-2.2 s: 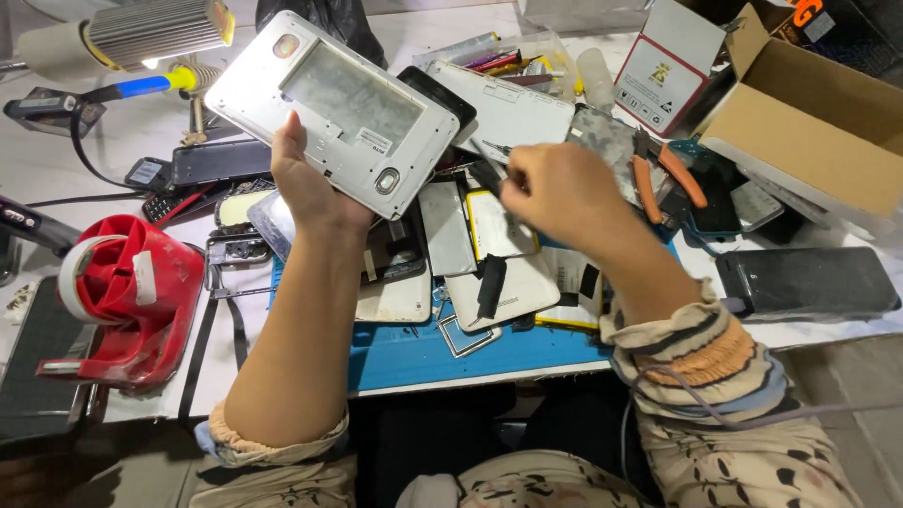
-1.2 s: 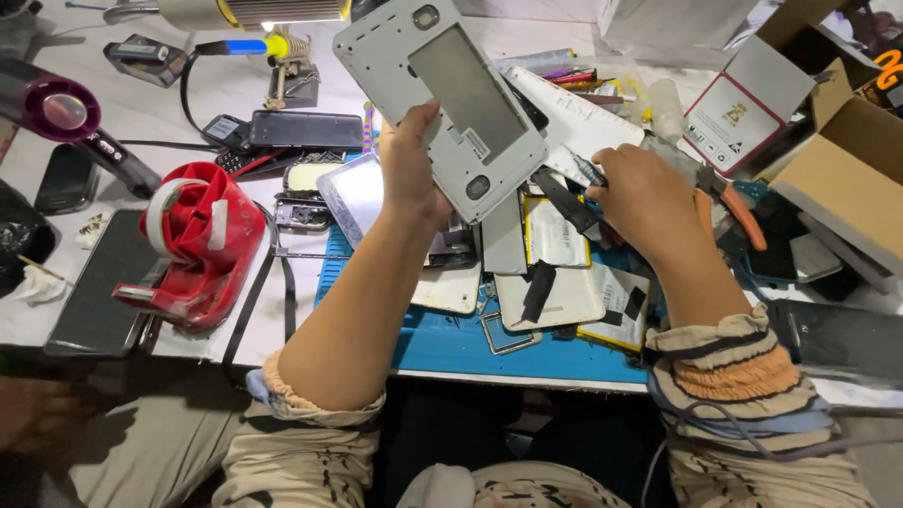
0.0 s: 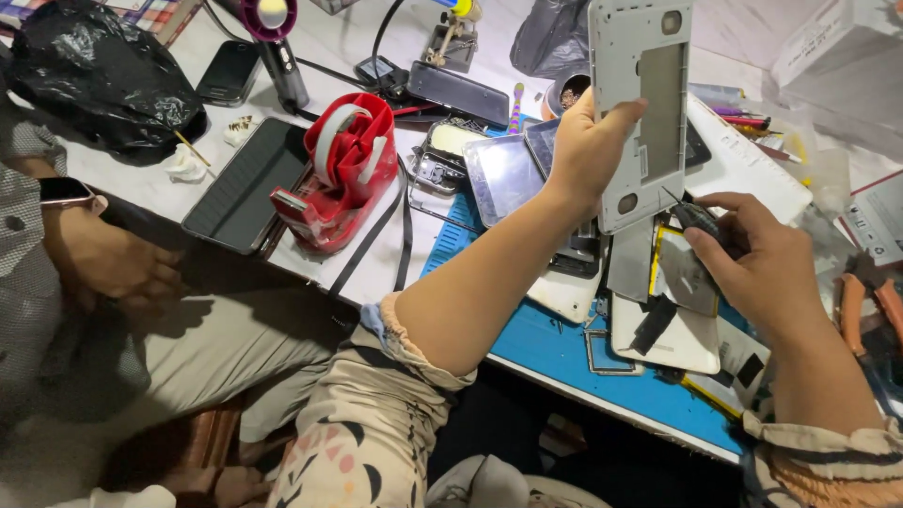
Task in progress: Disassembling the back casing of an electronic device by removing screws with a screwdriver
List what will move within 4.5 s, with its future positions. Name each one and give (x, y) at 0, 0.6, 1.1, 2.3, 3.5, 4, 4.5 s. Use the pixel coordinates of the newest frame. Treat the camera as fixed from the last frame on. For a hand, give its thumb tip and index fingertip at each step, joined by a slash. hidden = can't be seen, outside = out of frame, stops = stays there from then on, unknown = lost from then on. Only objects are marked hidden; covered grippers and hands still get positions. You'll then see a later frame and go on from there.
white tablet with open back: (639, 106) (657, 109) (666, 112) (681, 119) (658, 110) (645, 112) (650, 106)
small black precision screwdriver: (701, 222) (714, 243) (702, 246) (718, 249) (729, 233) (743, 230) (752, 241)
left hand: (637, 103)/(644, 91) (649, 111)/(642, 88) (666, 122)/(660, 104) (683, 136)/(678, 116) (654, 109)/(648, 95) (633, 104)/(641, 94) (641, 102)/(629, 86)
right hand: (695, 233)/(703, 206) (701, 248)/(689, 225) (696, 253)/(684, 228) (697, 254)/(729, 209) (755, 245)/(719, 207) (747, 248)/(741, 198) (752, 250)/(733, 212)

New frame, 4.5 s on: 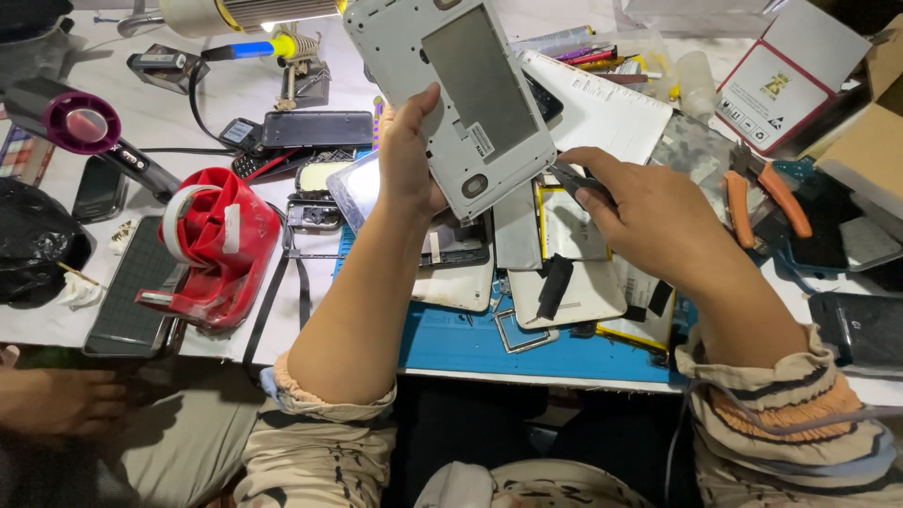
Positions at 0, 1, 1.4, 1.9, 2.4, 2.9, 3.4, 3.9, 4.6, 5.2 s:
white tablet with open back: (450, 92) (499, 100) (475, 94) (481, 92) (479, 94) (461, 91) (468, 94) (483, 95) (486, 95) (475, 90)
left hand: (435, 93)/(427, 79) (507, 121)/(502, 106) (487, 108)/(485, 90) (489, 113)/(490, 92) (484, 109)/(488, 96) (453, 96)/(453, 83) (463, 102)/(460, 88) (488, 117)/(486, 93) (489, 116)/(490, 102) (478, 111)/(479, 101)
right hand: (588, 194)/(566, 162) (580, 205)/(568, 187) (585, 189)/(568, 174) (582, 192)/(582, 172) (583, 200)/(577, 174) (580, 191)/(574, 176) (573, 190)/(568, 176) (575, 178)/(577, 183) (589, 178)/(585, 161) (576, 204)/(570, 170)

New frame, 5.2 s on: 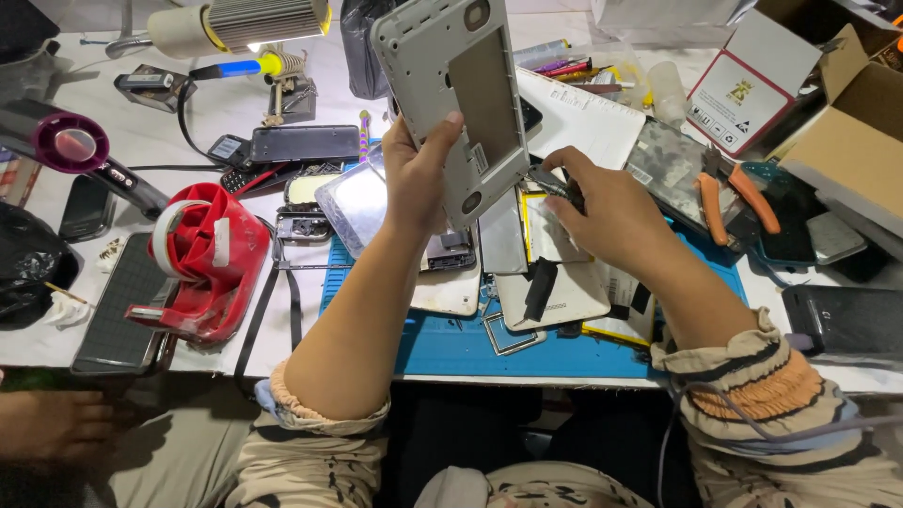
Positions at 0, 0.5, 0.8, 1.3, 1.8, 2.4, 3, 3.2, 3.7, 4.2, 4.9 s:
white tablet with open back: (454, 102) (441, 104) (432, 98) (443, 101) (465, 104) (438, 95) (420, 91) (425, 95) (425, 92) (436, 96) (482, 106)
small black precision screwdriver: (562, 188) (581, 179) (581, 184) (580, 185) (578, 179) (583, 179) (604, 177) (602, 178) (601, 178) (594, 188) (583, 181)
left hand: (458, 120)/(459, 112) (433, 110)/(429, 98) (419, 106)/(405, 97) (433, 110)/(433, 94) (470, 129)/(465, 118) (438, 106)/(428, 94) (384, 107)/(399, 84) (396, 110)/(407, 82) (400, 112)/(385, 99) (435, 111)/(405, 101) (488, 150)/(477, 140)
right hand: (556, 207)/(549, 175) (574, 183)/(562, 168) (569, 191)/(554, 177) (566, 192)/(555, 176) (567, 185)/(556, 172) (570, 187)/(559, 166) (599, 188)/(580, 173) (591, 190)/(574, 169) (587, 189)/(579, 176) (583, 192)/(573, 172) (590, 156)/(580, 183)

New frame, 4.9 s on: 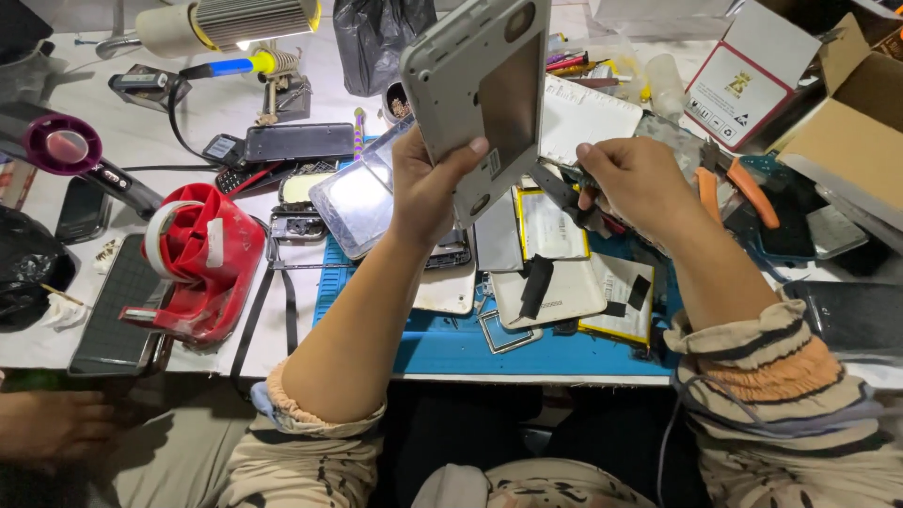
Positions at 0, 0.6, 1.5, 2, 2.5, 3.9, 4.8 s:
white tablet with open back: (477, 102) (456, 96) (448, 100) (428, 96) (425, 100) (413, 93) (473, 95)
left hand: (484, 147)/(473, 136) (469, 133)/(464, 122) (462, 119)/(450, 111) (430, 108)/(421, 98) (425, 112)/(415, 96) (391, 116)/(385, 87) (484, 156)/(468, 145)
right hand: (588, 151)/(579, 179) (560, 163)/(574, 169) (559, 193)/(583, 167) (555, 193)/(570, 160) (568, 184)/(571, 167) (574, 184)/(578, 172) (582, 160)/(580, 182)

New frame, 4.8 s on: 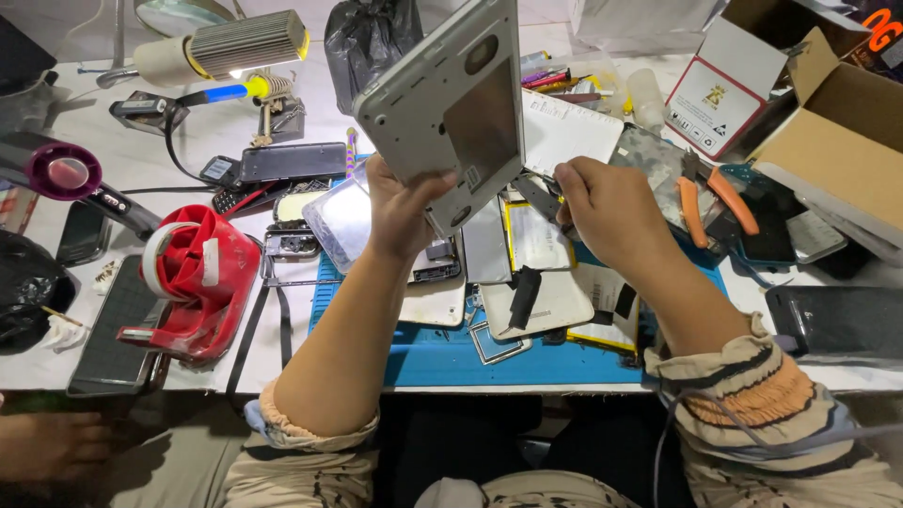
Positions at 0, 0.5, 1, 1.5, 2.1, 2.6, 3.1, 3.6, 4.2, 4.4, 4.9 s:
white tablet with open back: (449, 116) (460, 121) (434, 114) (423, 115) (389, 109) (408, 115) (450, 136) (482, 152) (492, 156) (483, 154) (479, 152)
small black precision screwdriver: (563, 190) (561, 190) (563, 193) (553, 194) (568, 183) (575, 188) (590, 185) (609, 203) (621, 202) (606, 190) (590, 194)
left hand: (462, 172)/(446, 163) (471, 174)/(453, 173) (449, 162)/(437, 170) (437, 153)/(427, 147) (358, 125)/(368, 110) (369, 134)/(384, 112) (416, 156)/(425, 115) (440, 166)/(452, 131) (449, 166)/(456, 143) (444, 161)/(449, 138) (442, 162)/(445, 140)
right hand: (561, 173)/(560, 194) (561, 172)/(560, 180) (530, 212)/(565, 139) (539, 211)/(546, 156) (557, 187)/(548, 161) (556, 203)/(544, 193) (572, 210)/(581, 209) (579, 230)/(597, 221) (591, 235)/(608, 220) (581, 219)/(593, 209) (571, 222)/(577, 211)

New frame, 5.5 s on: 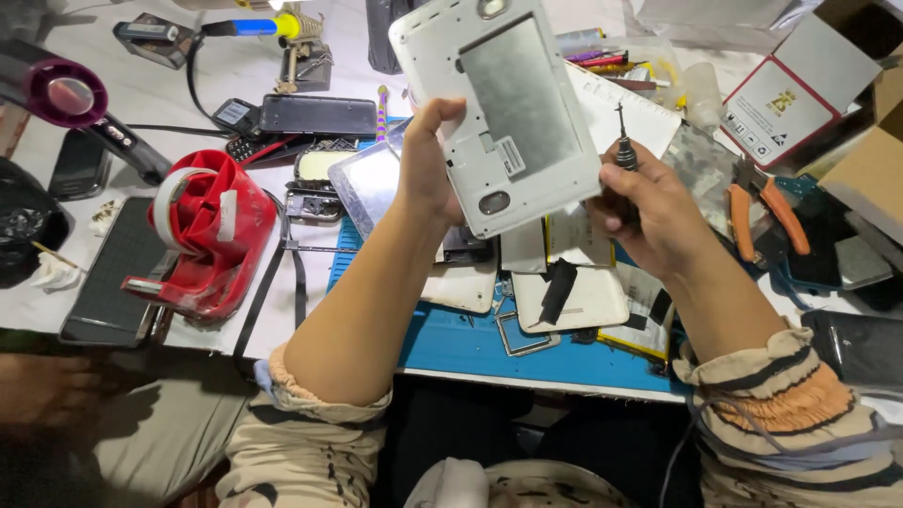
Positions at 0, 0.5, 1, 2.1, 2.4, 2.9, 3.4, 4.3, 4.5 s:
white tablet with open back: (499, 111) (353, 83) (468, 106) (534, 123) (538, 129) (525, 105) (561, 120) (582, 155) (582, 157)
small black precision screwdriver: (626, 159) (613, 164) (611, 169) (653, 152) (652, 154) (605, 184) (625, 175) (669, 153) (675, 152)
left hand: (473, 98)/(487, 101) (290, 60)/(333, 88) (457, 67)/(451, 88) (468, 69)/(504, 108) (470, 79)/(502, 110) (470, 79)/(502, 93) (493, 107)/(531, 99) (512, 126)/(551, 123) (512, 127)/(549, 123)
right hand: (605, 166)/(609, 173) (596, 163)/(585, 191) (610, 167)/(602, 172) (659, 155)/(654, 142) (659, 157)/(652, 146) (593, 187)/(601, 170) (620, 178)/(625, 158) (663, 160)/(670, 140) (670, 158)/(675, 141)

